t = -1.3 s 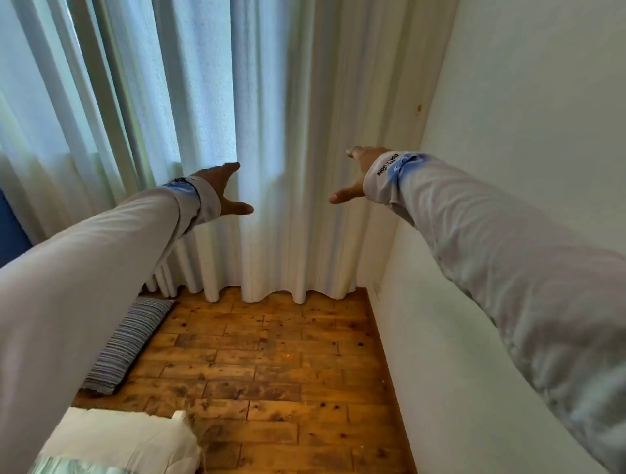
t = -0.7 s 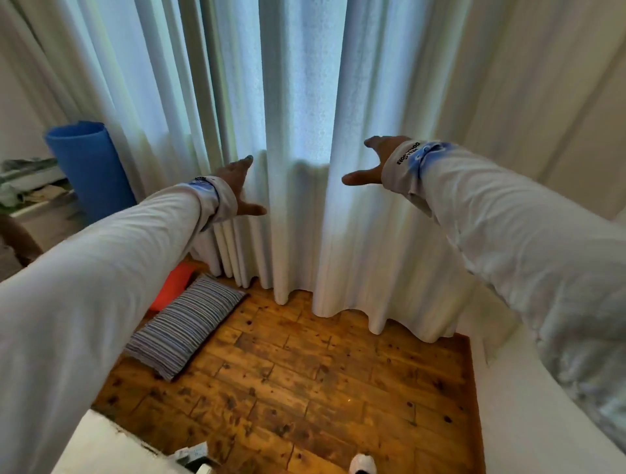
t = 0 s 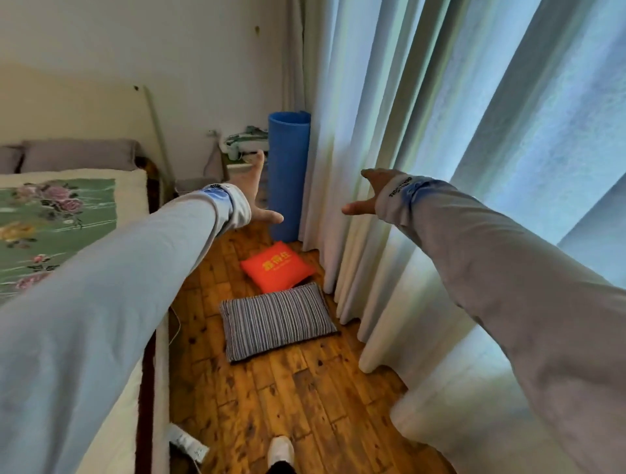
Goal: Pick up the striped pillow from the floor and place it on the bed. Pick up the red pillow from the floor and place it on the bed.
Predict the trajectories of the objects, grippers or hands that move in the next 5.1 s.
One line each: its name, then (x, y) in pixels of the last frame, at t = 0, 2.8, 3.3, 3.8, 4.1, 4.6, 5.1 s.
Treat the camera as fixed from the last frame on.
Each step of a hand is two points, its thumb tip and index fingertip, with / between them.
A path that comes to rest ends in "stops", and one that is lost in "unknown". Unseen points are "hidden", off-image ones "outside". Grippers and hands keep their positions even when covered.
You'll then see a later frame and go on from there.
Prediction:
striped pillow: (277, 321) (246, 267) (194, 267) (48, 330) (42, 329) stops
right hand: (341, 208)/(363, 172) (229, 218)/(235, 219) (171, 213)/(179, 213) (32, 248)/(33, 242) (84, 239)/(90, 234) unknown

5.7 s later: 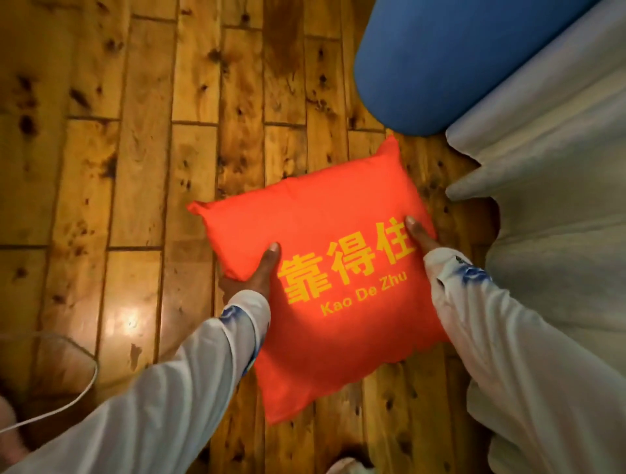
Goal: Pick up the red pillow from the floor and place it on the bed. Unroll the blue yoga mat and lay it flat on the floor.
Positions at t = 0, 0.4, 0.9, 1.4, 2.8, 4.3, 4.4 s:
red pillow with yellow lettering: (331, 277) (196, 102) hidden hidden hidden hidden hidden
blue yoga mat: (460, 54) (460, 54) hidden hidden hidden outside outside
left hand: (277, 234)/(235, 257) outside unknown
right hand: (404, 213)/(428, 211) outside unknown

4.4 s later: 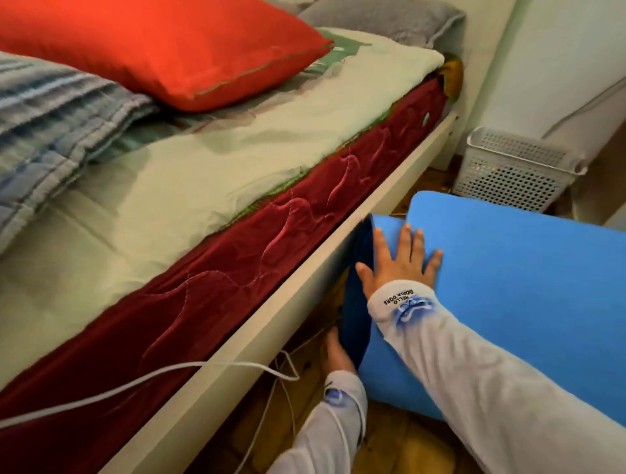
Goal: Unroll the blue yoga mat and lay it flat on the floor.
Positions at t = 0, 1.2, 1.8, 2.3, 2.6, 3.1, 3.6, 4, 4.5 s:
blue yoga mat: (494, 298) outside hidden hidden hidden hidden hidden hidden (498, 378)

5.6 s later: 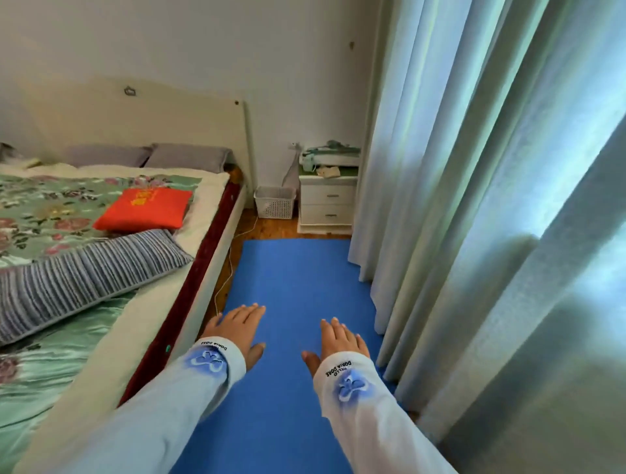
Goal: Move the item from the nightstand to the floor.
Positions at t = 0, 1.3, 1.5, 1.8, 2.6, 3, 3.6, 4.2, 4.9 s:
mint green lidded cup: (307, 162) (307, 162) (307, 162) (307, 162) (307, 162) (307, 162) (307, 162) (291, 163) (263, 217)
beige cloth: (329, 172) (329, 172) (329, 172) (329, 172) (329, 172) (329, 172) (329, 172) (313, 170) (283, 220)
left hand: (265, 339)/(264, 300) (268, 168)/(269, 154) (270, 154)/(268, 136) (279, 144)/(278, 128) (302, 123)/(302, 112) (297, 131)/(297, 124) (314, 157)/(311, 149) (296, 162)/(292, 158) (268, 217)/(264, 209)
right hand: (305, 348)/(323, 315) (309, 133)/(316, 125) (295, 130)/(305, 114) (298, 130)/(307, 118) (314, 124)/(321, 118) (312, 136)/(319, 133) (318, 166)/(327, 163) (308, 168)/(312, 170) (282, 219)/(286, 221)

